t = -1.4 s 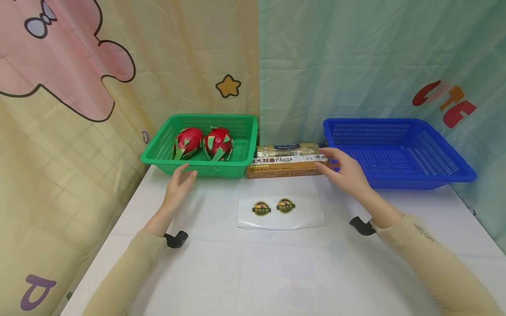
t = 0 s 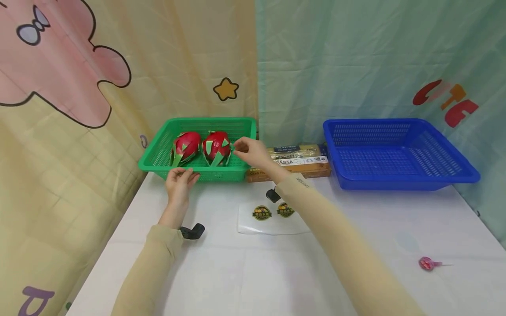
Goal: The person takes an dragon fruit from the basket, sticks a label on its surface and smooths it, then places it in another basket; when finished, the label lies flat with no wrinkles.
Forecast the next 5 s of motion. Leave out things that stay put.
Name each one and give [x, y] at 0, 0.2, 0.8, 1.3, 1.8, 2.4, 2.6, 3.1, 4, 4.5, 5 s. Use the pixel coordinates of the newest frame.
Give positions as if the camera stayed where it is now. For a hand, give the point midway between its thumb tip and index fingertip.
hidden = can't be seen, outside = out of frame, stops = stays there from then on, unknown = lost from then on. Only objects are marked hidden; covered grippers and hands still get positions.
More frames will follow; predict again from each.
red dragon fruit: [217, 147] [217, 147] [217, 147] [217, 147] [217, 143] [221, 144] [221, 144] [221, 144] [227, 144] [244, 158] [276, 199]
left hand: [185, 170] [185, 169] [185, 171] [185, 171] [186, 171] [186, 171] [186, 171] [186, 171] [186, 171] [210, 164] [260, 191]
right hand: [231, 149] [227, 148] [215, 152] [213, 156] [213, 162] [217, 163] [219, 162] [214, 160] [224, 124] [236, 131] [256, 178]

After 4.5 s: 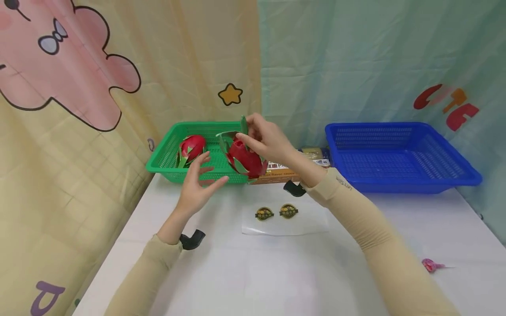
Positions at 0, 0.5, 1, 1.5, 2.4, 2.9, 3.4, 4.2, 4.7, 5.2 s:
red dragon fruit: [246, 159] [276, 199] [283, 211] [293, 230] [291, 240] stops
round black and gold label: [289, 211] [289, 211] [289, 211] [289, 211] [289, 211] [289, 211] [289, 211] [288, 209] [289, 210] [298, 200]
left hand: [214, 165] [261, 190] [258, 206] [251, 212] [273, 238] [254, 213] [259, 198] [262, 206] stops
right hand: [238, 133] [257, 178] [290, 209] [303, 230] [294, 242] [311, 213] [294, 201] [290, 205] [291, 207] [300, 198]

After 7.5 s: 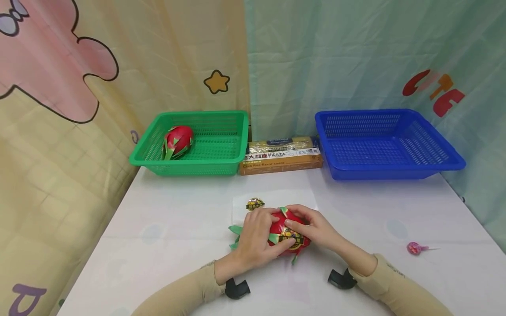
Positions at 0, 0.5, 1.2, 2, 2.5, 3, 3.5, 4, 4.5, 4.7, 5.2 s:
red dragon fruit: [285, 229] [285, 228] [285, 228] [286, 231] [305, 204] [354, 118] [365, 143] [356, 150] stops
round black and gold label: [292, 239] [290, 234] [288, 236] [289, 236] [317, 210] [360, 125] [368, 146] [356, 153] stops
left hand: [286, 231] [280, 224] [285, 232] [286, 232] [276, 201] [327, 164] [333, 162] [333, 163] [326, 163] [305, 160] [200, 100]
right hand: [282, 219] [282, 219] [284, 221] [286, 226] [313, 200] [366, 117] [376, 139] [364, 148] [361, 128] [344, 110] [255, 130]

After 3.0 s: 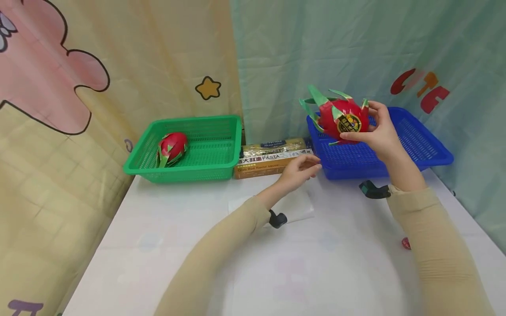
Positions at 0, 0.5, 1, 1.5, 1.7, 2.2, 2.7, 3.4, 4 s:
red dragon fruit: [343, 118] [356, 142] [347, 149] stops
round black and gold label: [349, 125] [358, 145] [348, 152] stops
left hand: [319, 164] [325, 163] [325, 163] [319, 164] [298, 161] [192, 106] [153, 111] [160, 131] [164, 140]
right hand: [355, 117] [366, 138] [355, 147] [351, 127] [334, 111] [248, 134] [227, 157] stops

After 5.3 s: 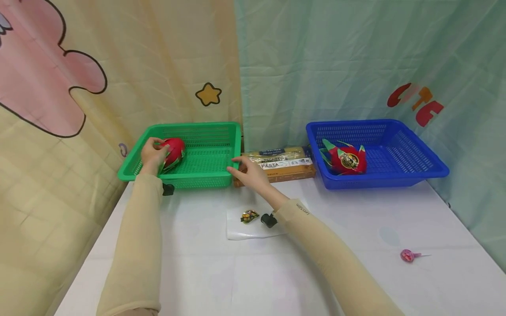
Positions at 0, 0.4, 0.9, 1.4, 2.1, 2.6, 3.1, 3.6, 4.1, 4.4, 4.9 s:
red dragon fruit: [173, 151] [174, 151] [176, 151] [193, 138] [256, 176] [280, 222] [279, 247] stops
left hand: [162, 143] [165, 147] [162, 147] [173, 127] [232, 163] [267, 227] [268, 252] [266, 252] [229, 202] [235, 204] [237, 214]
right hand: [227, 164] [227, 165] [227, 164] [227, 164] [259, 168] [283, 219] [283, 245] [287, 249] [278, 207] [255, 205] [251, 215]

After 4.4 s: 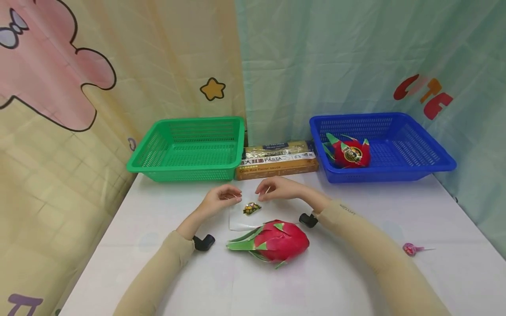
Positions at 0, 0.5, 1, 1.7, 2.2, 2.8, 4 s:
round black and gold label: [251, 208] [252, 209] [252, 210] [261, 201] [285, 235] [288, 247] [287, 246]
left hand: [238, 197] [240, 206] [240, 208] [242, 205] [266, 239] [276, 248] [278, 242]
right hand: [257, 198] [253, 208] [253, 208] [263, 197] [287, 228] [289, 240] [283, 235]

